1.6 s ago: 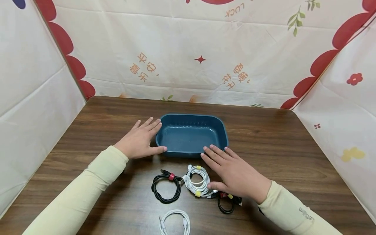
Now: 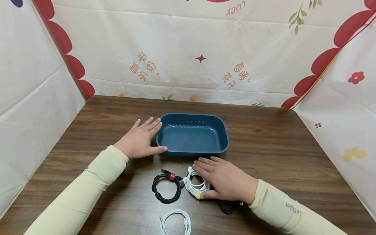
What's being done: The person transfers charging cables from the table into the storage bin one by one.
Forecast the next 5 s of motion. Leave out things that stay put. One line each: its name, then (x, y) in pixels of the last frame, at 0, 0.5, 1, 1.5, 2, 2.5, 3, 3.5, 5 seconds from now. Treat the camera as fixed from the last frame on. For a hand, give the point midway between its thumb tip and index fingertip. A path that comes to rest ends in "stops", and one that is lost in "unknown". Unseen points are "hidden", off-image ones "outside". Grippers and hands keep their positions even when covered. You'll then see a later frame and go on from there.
white coiled cable with yellow ties: (199, 182) (199, 184) (199, 183) (199, 182) (199, 181) (199, 181) (200, 177) (203, 168) (202, 145)
right hand: (201, 180) (202, 183) (201, 184) (202, 182) (202, 182) (202, 181) (204, 175) (206, 166) (207, 145)

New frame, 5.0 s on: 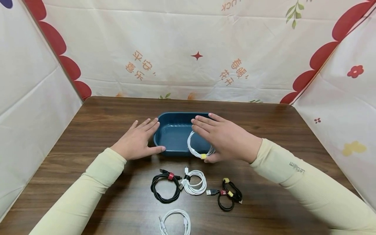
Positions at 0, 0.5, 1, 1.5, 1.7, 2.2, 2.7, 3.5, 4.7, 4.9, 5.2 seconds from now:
white coiled cable with yellow ties: (200, 144) (198, 137) (197, 129) (201, 120) (202, 119) (198, 120) (191, 122) (179, 125) (171, 133) stops
right hand: (204, 144) (203, 138) (202, 129) (206, 120) (207, 119) (203, 121) (196, 123) (184, 125) (176, 133) unknown

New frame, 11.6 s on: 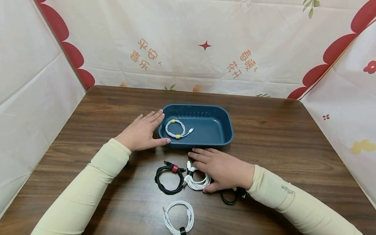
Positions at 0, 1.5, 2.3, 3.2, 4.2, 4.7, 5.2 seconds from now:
thick white cable coil with black tie: (198, 177) (199, 171) (203, 150) (208, 132) (199, 122) (196, 118) (195, 116)
right hand: (203, 177) (205, 171) (209, 152) (215, 134) unknown

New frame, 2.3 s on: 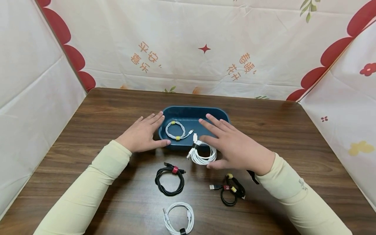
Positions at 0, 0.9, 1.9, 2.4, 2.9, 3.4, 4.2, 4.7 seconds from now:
thick white cable coil with black tie: (203, 151) (208, 134) (199, 124) (195, 119) (195, 117) (192, 123) (191, 127) (192, 127)
right hand: (209, 153) (215, 136) unknown

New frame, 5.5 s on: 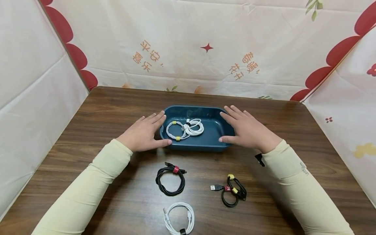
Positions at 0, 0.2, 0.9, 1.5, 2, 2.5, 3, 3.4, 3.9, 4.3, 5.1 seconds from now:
white cable loop with black strap: (179, 219) (179, 219) (179, 219) (179, 219) (179, 220) (178, 219) (179, 217) (180, 208) (184, 192) (188, 180) (188, 138)
right hand: (225, 126) (224, 134) (200, 173) (183, 209) (182, 217) (183, 218) (184, 215) (186, 205) (190, 190) (194, 178) (193, 140)

